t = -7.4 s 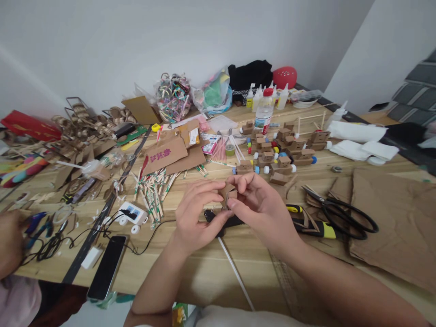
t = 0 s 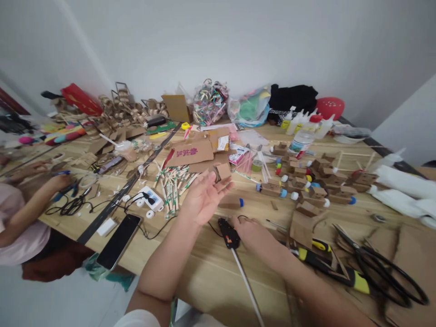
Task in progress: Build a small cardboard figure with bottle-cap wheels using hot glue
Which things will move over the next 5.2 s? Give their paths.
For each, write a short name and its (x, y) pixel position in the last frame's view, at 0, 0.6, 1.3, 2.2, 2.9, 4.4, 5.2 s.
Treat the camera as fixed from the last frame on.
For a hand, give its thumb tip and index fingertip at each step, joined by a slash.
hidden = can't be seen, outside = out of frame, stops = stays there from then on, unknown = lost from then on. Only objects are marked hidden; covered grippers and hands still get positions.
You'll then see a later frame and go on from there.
black hot glue gun: (230, 234) (311, 207) (287, 208) (286, 210) (283, 212) hidden (236, 238)
small folded cardboard box: (222, 173) (230, 179) (239, 184) (238, 185) (236, 183) (233, 181) (218, 171)
left hand: (219, 169)/(213, 174) (230, 180)/(222, 171) (246, 188)/(229, 174) (246, 188)/(228, 173) (242, 186)/(224, 173) (235, 183)/(221, 171) (216, 166)/(208, 172)
right hand: (243, 229)/(230, 227) (298, 218)/(272, 220) (281, 220)/(264, 223) (273, 221)/(261, 223) (268, 225)/(262, 228) unknown

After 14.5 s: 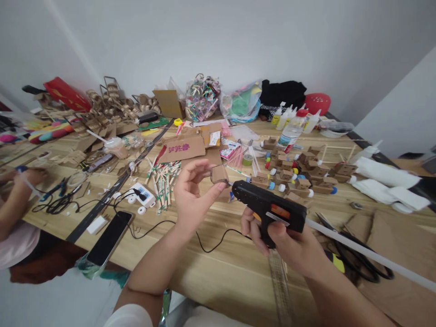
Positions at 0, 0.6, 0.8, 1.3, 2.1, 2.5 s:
black hot glue gun: (269, 206) (266, 208) (265, 209) (265, 211) (261, 214) (262, 214)
left hand: (227, 181)/(207, 162) (222, 179)/(203, 161) (221, 178)/(203, 161) (219, 178)/(206, 162) (221, 179)/(218, 166) (221, 178)/(217, 166)
right hand: (275, 224)/(244, 220) (270, 224)/(247, 228) (272, 227)/(247, 232) (272, 229)/(243, 229) (270, 233)/(239, 230) (271, 235)/(237, 227)

